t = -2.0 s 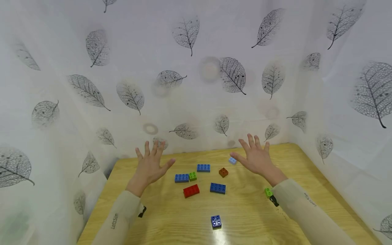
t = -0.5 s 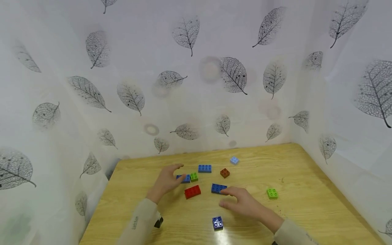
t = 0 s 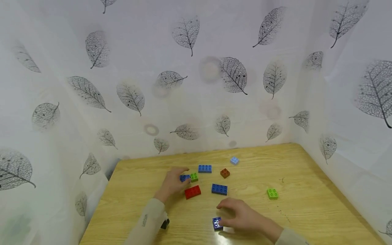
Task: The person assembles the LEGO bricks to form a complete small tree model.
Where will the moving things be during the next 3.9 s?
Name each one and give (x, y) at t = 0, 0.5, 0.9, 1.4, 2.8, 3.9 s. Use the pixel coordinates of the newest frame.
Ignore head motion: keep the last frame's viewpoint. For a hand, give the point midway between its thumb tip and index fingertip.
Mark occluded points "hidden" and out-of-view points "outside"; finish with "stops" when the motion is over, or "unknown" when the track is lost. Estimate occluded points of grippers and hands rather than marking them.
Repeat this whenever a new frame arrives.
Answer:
lime green square brick: (194, 177) (194, 177) (194, 177) (194, 176) (200, 189) (213, 211)
left hand: (190, 175) (192, 177) (193, 177) (193, 178) (200, 191) (213, 215)

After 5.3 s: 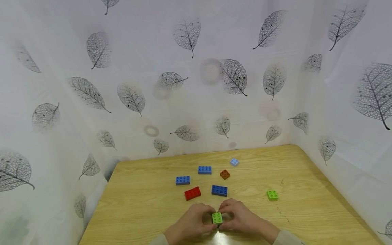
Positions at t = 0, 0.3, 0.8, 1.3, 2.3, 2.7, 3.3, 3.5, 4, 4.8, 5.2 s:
lime green square brick: (273, 195) (273, 195) (273, 195) (273, 195) (273, 195) (273, 195) (272, 193) (272, 193) (272, 194) (257, 194) (245, 197)
right hand: (217, 223) (218, 223) (217, 223) (217, 223) (251, 191) (264, 189) (271, 193) (272, 194) (271, 196) (255, 196) (243, 199)

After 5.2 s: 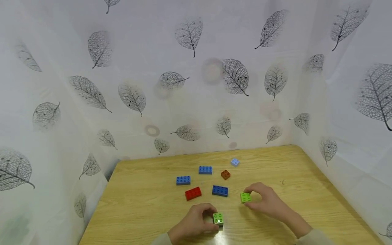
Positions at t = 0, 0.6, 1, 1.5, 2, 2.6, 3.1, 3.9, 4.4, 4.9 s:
lime green square brick: (246, 197) (231, 209) (223, 215) (218, 218) stops
left hand: (219, 221) (219, 221) (219, 221) (219, 221) (219, 221) (219, 221) (219, 221) (197, 191) stops
right hand: (244, 199) (229, 211) (221, 218) (216, 220) stops

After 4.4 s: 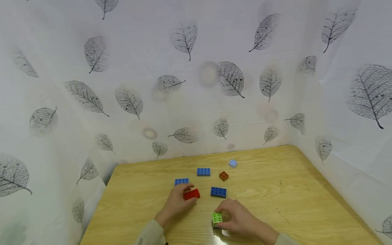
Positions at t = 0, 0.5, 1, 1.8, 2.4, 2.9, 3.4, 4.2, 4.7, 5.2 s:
red rectangular brick: (192, 195) (191, 196) (191, 195) (201, 202) (205, 208) (206, 213) stops
left hand: (195, 193) (194, 196) (193, 196) (204, 204) (207, 211) (210, 217) (211, 220) (211, 220) (213, 218) (214, 218)

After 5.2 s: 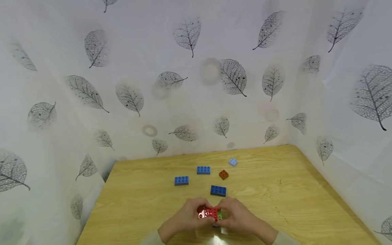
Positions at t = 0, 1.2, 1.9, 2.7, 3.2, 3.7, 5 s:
red rectangular brick: (208, 214) (207, 214) (205, 207) stops
dark blue rectangular brick: (218, 191) (218, 191) (218, 191) (219, 190) (222, 191) (224, 195) (225, 205)
left hand: (214, 217) (214, 216) (213, 208) stops
right hand: (212, 219) (215, 214) (219, 189) (217, 192) (220, 192) (222, 197) (221, 208)

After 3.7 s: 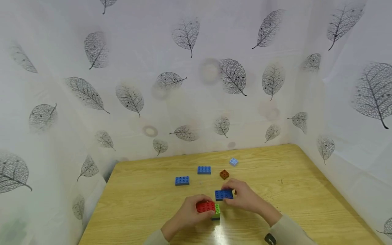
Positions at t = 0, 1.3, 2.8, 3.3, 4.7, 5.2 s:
dark blue rectangular brick: (224, 195) (225, 205) stops
left hand: (214, 207) (214, 208) (214, 207) (197, 189) (180, 181) (180, 184)
right hand: (222, 197) (221, 208) (217, 208) stops

